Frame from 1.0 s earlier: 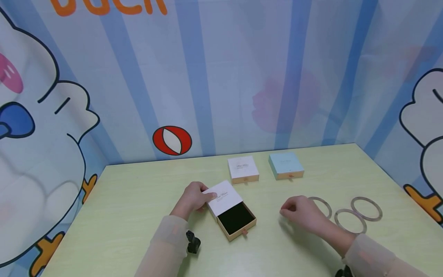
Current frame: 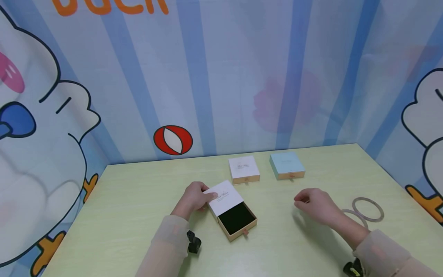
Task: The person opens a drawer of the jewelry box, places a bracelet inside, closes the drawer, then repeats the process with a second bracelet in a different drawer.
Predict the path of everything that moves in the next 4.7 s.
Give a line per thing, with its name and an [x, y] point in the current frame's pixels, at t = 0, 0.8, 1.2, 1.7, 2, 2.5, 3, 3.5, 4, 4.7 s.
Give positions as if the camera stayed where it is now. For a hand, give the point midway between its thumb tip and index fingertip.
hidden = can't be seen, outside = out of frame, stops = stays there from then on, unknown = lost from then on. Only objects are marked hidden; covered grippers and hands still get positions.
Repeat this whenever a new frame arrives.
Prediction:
right hand: [288, 197] [298, 192] [302, 191] [305, 191] [308, 191] [311, 192] [312, 193] [311, 195] [312, 195] [314, 197]

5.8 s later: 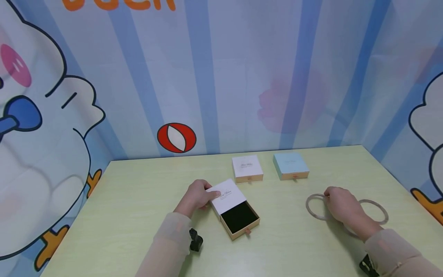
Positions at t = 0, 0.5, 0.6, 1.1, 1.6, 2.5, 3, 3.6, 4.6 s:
pale translucent bangle bracelet: [320, 207] [320, 207] [320, 207] [319, 206] [319, 206] [318, 205] [315, 204] [311, 203] [304, 203]
right hand: [316, 192] [316, 192] [316, 192] [316, 191] [316, 191] [316, 191] [314, 191] [311, 191] [303, 191]

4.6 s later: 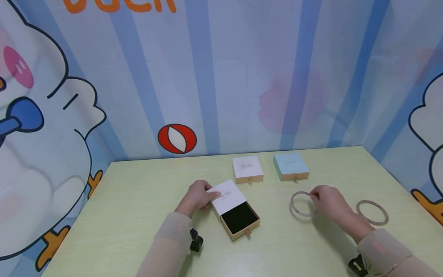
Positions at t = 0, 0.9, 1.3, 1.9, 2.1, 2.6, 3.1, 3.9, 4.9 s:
pale translucent bangle bracelet: [304, 204] [295, 205] [292, 206] [286, 206] [285, 206] [282, 207] [279, 207] [274, 210] [261, 216]
right hand: [303, 192] [294, 193] [292, 193] [286, 194] [285, 194] [282, 195] [280, 196] [275, 199] [263, 202]

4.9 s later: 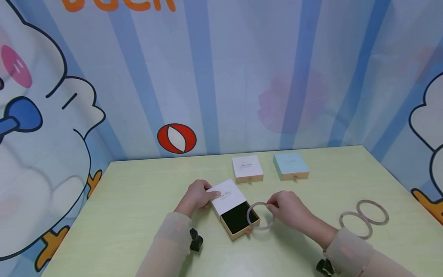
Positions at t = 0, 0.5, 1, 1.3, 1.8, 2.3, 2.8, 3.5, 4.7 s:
pale translucent bangle bracelet: [261, 215] [256, 217] [250, 218] [248, 219] [244, 217] [240, 217] [237, 217] stops
right hand: [263, 202] [260, 205] [256, 206] [253, 207] [252, 208] [250, 207] [246, 205] [244, 204] [242, 200]

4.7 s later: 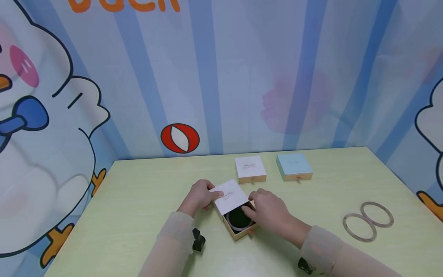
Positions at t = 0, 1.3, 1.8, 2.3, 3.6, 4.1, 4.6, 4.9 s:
right hand: [244, 200] [251, 218] [251, 216] [251, 214] [247, 209] [245, 207] stops

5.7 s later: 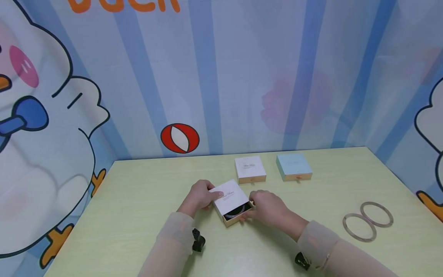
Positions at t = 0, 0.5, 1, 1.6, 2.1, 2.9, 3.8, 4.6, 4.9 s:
white jewelry box with sliding drawer: [230, 200] [230, 199] [230, 200] [230, 199] [229, 199] [223, 195] [216, 190] [211, 185] [209, 183]
left hand: [219, 189] [218, 189] [218, 189] [216, 190] [226, 198] [221, 195] [210, 188] [203, 182] [202, 180]
right hand: [244, 205] [243, 203] [242, 203] [242, 202] [240, 202] [232, 200] [229, 198] [223, 194] [221, 192]

